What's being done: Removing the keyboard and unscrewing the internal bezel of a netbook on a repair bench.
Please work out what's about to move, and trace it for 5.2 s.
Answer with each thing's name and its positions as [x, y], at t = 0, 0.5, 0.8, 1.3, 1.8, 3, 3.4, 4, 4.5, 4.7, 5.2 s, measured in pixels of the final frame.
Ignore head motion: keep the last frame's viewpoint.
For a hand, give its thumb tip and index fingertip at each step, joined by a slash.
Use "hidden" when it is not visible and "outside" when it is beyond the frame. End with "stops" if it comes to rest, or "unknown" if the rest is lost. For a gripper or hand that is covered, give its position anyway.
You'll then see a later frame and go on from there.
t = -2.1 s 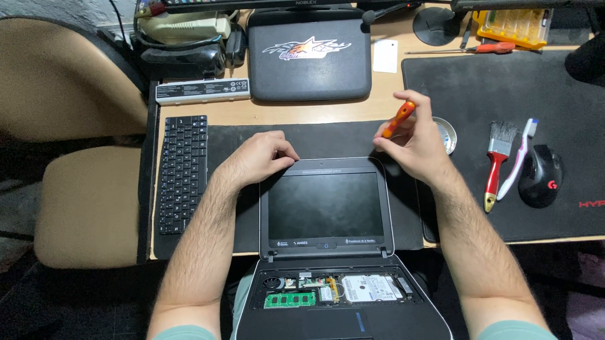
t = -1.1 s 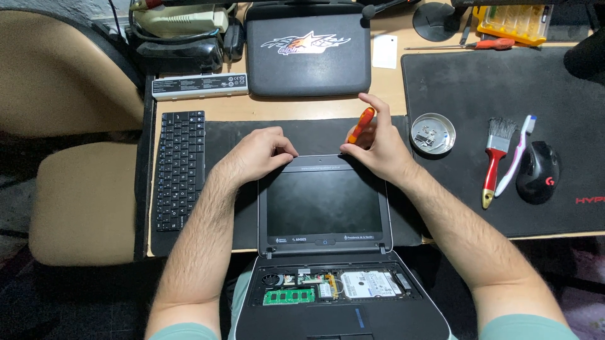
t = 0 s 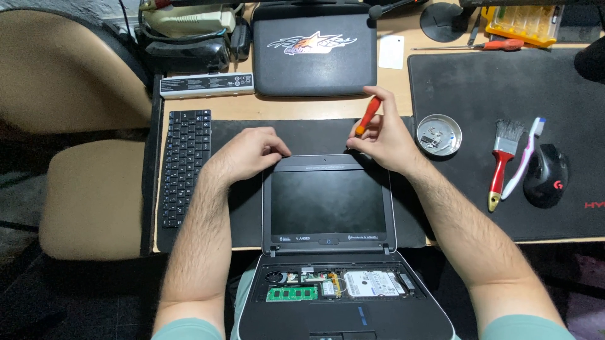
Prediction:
red and orange stubby screwdriver: [366, 119] [289, 122] [269, 128] [263, 144] [269, 129] [252, 129] [273, 122] [294, 124] [307, 124] stops
left hand: [279, 156]/[287, 154] [263, 161]/[265, 163] [260, 165]/[258, 168] [257, 167]/[258, 168] [258, 166]/[259, 168] [262, 165]/[254, 149] [259, 164]/[259, 161] [258, 160]/[271, 160] stops
right hand: [351, 145]/[366, 89] [284, 144]/[278, 95] [265, 148]/[258, 102] [266, 156]/[250, 129] [262, 152]/[259, 109] [257, 151]/[231, 108] [269, 143]/[259, 92] [287, 147]/[283, 99] [300, 146]/[299, 98] stops

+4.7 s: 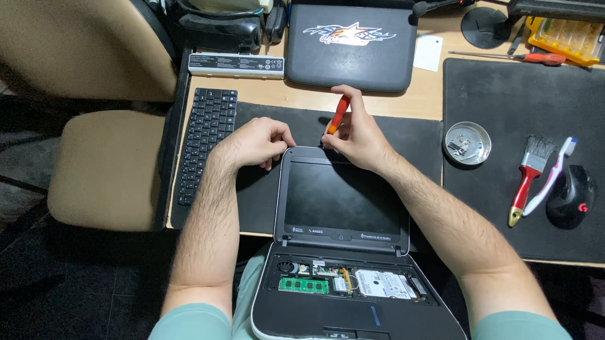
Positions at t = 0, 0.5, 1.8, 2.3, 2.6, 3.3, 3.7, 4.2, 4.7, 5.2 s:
red and orange stubby screwdriver: [337, 118] [334, 119] [326, 116] [357, 120] [375, 123] stops
left hand: [280, 148]/[294, 150] [282, 149]/[293, 150] [295, 152]/[300, 149] [316, 163]/[307, 147] [334, 171]/[311, 147] [346, 154]/[312, 146] [343, 152]/[310, 147] [343, 151]/[310, 147] [340, 164]/[305, 145] [321, 167]/[290, 150]
right hand: [326, 139]/[332, 90] [321, 138]/[331, 90] [316, 137]/[321, 88] [375, 131]/[352, 97] [343, 166]/[348, 154] [346, 171]/[378, 153] [346, 170]/[383, 151] [348, 170]/[388, 148] [381, 172]/[404, 157] [392, 173]/[410, 162]

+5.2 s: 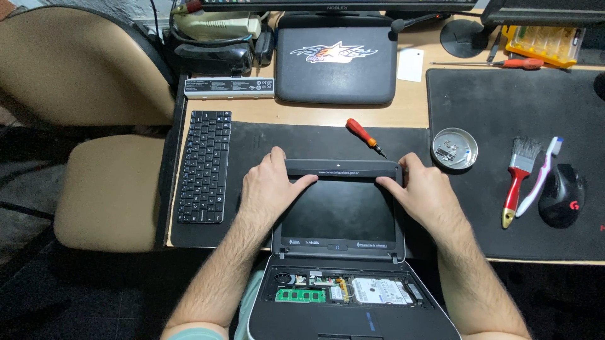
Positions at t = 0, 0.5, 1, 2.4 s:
left hand: [313, 179]/[283, 164] [314, 176]/[280, 165] [287, 201]/[279, 197] [298, 175]/[290, 151]
right hand: [382, 181]/[400, 170] [387, 196]/[406, 175] [393, 205]/[409, 184] [392, 154]/[393, 138]

